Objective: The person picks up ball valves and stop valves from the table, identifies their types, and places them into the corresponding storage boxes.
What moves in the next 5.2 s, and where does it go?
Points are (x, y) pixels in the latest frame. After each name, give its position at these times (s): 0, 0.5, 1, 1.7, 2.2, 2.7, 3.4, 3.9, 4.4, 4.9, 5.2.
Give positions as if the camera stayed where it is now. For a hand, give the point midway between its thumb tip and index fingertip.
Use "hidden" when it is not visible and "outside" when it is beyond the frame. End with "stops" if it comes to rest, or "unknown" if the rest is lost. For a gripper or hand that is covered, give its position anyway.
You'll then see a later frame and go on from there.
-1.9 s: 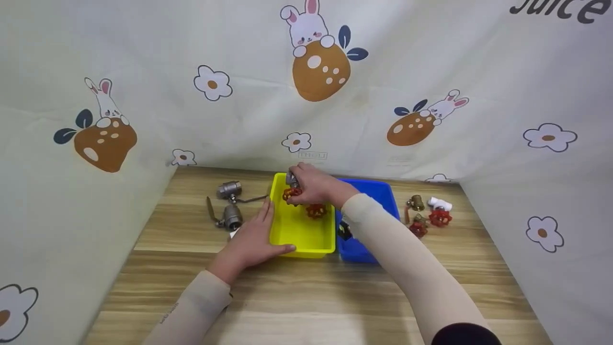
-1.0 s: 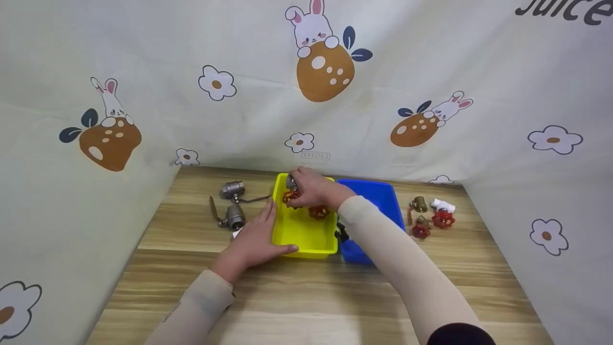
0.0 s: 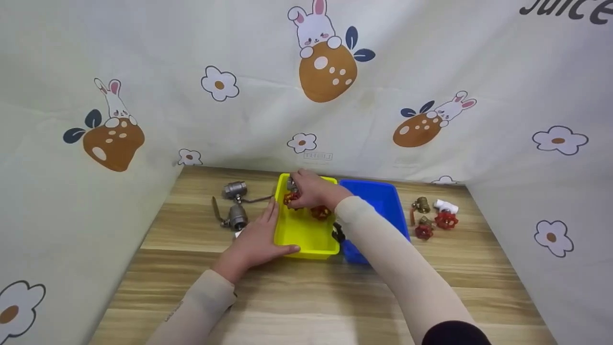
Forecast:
right hand: (284, 195) (283, 199) (283, 201) (283, 206) (283, 208) (282, 210) (284, 208) (283, 202) (291, 197) (308, 191) (319, 191)

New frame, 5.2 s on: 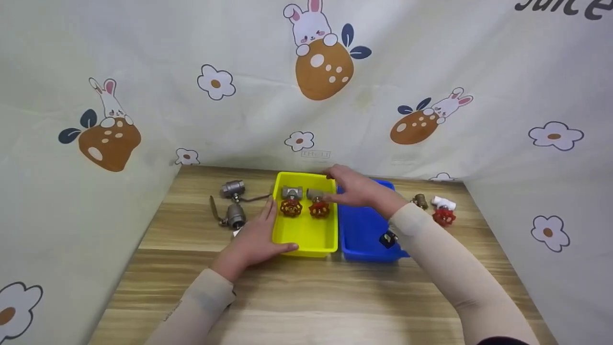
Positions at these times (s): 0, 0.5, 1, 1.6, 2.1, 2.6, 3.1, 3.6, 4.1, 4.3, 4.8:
right hand: (317, 189) (347, 188) (374, 187) (395, 190) (413, 191) (434, 197) (440, 204) (434, 209) stops

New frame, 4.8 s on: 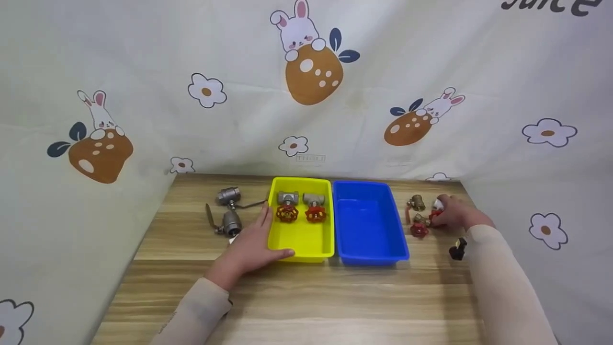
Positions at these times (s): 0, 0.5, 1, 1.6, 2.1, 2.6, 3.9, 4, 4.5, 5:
white plastic stop valve with red handwheel: (438, 209) (438, 210) (440, 209) (439, 202) (430, 194) (409, 190) (375, 194) (374, 194) (363, 197) (352, 201)
right hand: (432, 213) (434, 214) (437, 214) (433, 204) (423, 200) (401, 193) (366, 196) (364, 197) (352, 199) (342, 203)

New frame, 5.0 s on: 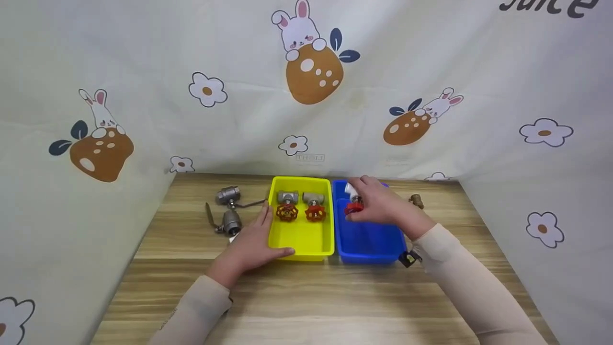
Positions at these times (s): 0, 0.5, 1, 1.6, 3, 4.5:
white plastic stop valve with red handwheel: (353, 198) (343, 201) (331, 208) (319, 214) (311, 221) (309, 229)
right hand: (342, 202) (331, 205) (321, 211) (309, 219) (301, 223) (304, 238)

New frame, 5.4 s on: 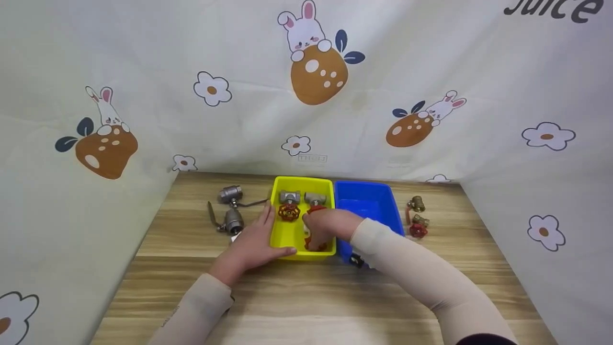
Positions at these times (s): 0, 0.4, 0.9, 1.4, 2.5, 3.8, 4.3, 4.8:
right hand: (305, 241) (304, 240) (305, 243) (312, 245) (328, 218) (401, 207) (414, 214) (417, 223)

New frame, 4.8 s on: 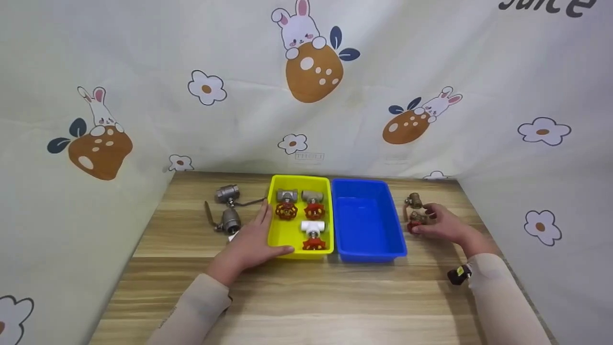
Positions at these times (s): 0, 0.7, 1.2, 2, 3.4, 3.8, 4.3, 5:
brass stop valve with red handwheel: (418, 221) (418, 220) (417, 219) (416, 218) (414, 206) (410, 202) (399, 198) (375, 198)
right hand: (415, 220) (409, 223) (406, 223) (406, 226) (407, 213) (401, 207) (390, 204) (365, 204)

